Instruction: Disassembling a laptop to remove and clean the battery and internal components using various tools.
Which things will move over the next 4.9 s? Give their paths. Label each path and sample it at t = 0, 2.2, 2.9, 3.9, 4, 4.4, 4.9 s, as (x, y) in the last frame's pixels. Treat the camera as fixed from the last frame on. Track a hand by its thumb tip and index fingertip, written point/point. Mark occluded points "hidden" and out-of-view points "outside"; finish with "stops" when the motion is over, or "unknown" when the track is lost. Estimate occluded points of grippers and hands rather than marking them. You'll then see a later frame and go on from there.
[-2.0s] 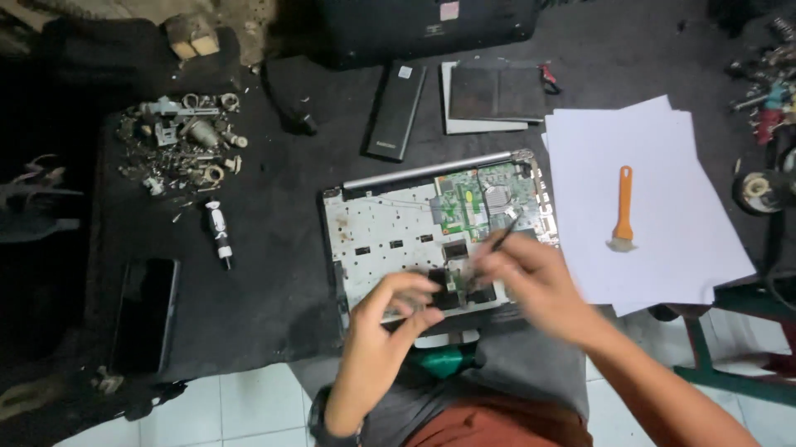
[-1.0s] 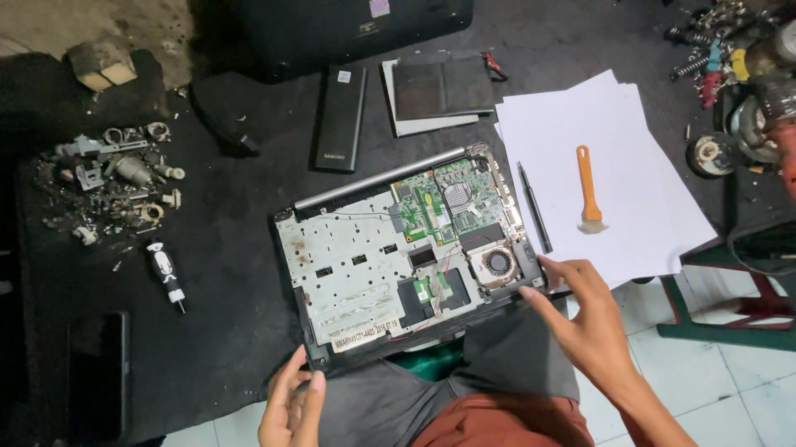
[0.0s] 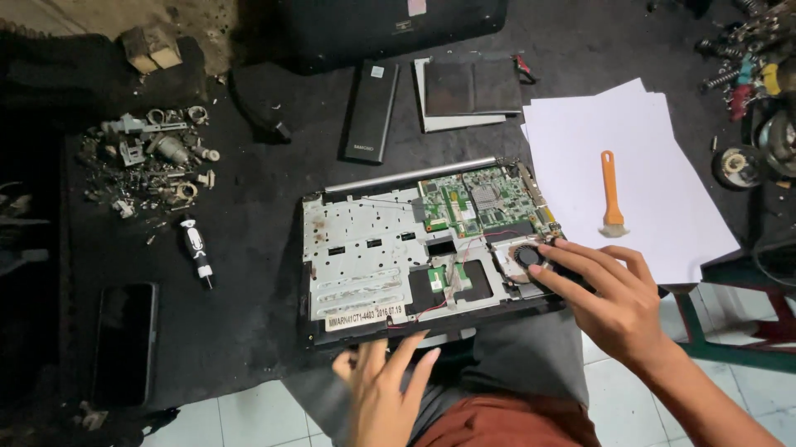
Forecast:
black Acer laptop with exposed motherboard: (429, 252) (413, 190) stops
long silver hinge cover strip: (410, 175) (452, 270) (484, 307) (447, 244) (465, 237) (477, 230) (490, 236)
orange-handled brush: (611, 195) (611, 195) (611, 195) (611, 195) (620, 179) (604, 199) (604, 183)
left hand: (433, 355)/(424, 337) (407, 275)/(408, 271) (408, 321)/(383, 299) (403, 314)/(407, 290) (420, 304)/(423, 275) (442, 299)/(444, 269) (449, 307)/(453, 275)

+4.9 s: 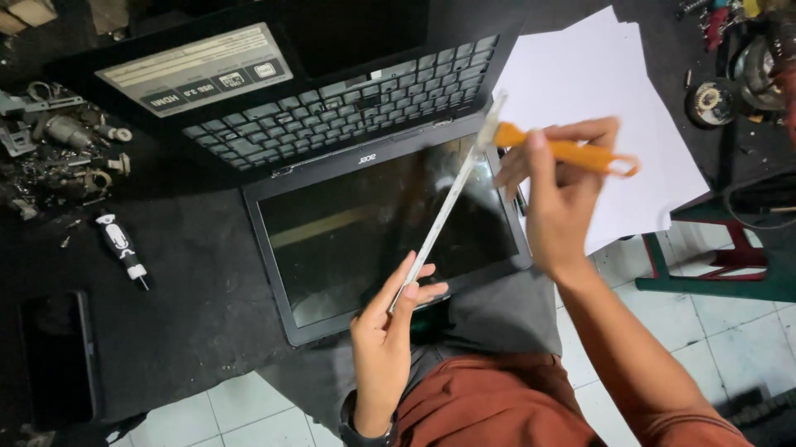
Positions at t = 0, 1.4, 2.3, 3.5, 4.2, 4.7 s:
long silver hinge cover strip: (448, 205) (414, 255) (401, 273) (424, 271) (430, 267) (295, 318)
orange-handled brush: (560, 150) (533, 202) (508, 249) (516, 194) (515, 169) (605, 121)
left hand: (408, 287)/(412, 250) (374, 303)/(378, 298) (393, 277)/(414, 266) (410, 292)/(438, 254) (420, 295)/(444, 259) (295, 320)/(328, 317)
right hand: (535, 135)/(554, 145) (502, 237)/(490, 205) (497, 262)/(480, 251) (477, 213)/(475, 218) (490, 178)/(492, 183) (591, 114)/(583, 115)

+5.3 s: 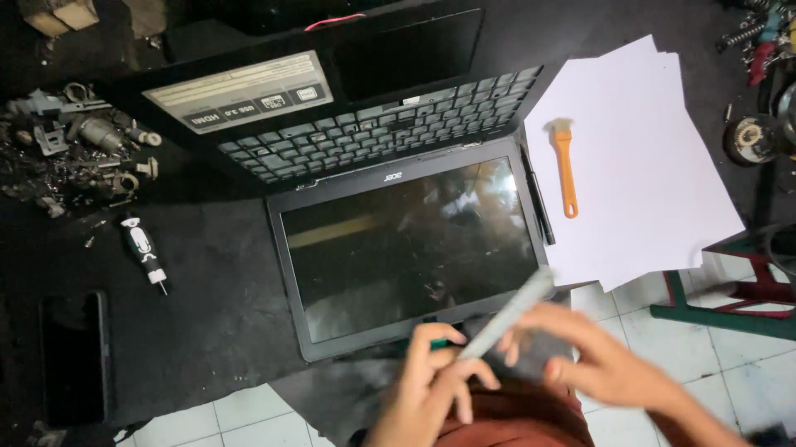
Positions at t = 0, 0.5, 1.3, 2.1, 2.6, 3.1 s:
black Acer laptop with exposed motherboard: (392, 171) (392, 171) (427, 231) (413, 242) (420, 242) (420, 242)
long silver hinge cover strip: (491, 333) (656, 202) (631, 164) stops
left hand: (466, 359)/(462, 343) (392, 239)/(400, 218) (376, 330)/(393, 276) (392, 322)/(398, 299) (404, 285)/(399, 240) (403, 288)/(399, 243)
right hand: (545, 350)/(501, 321) (651, 193)/(636, 197) (627, 156)/(627, 135) (623, 169)/(642, 139) unknown

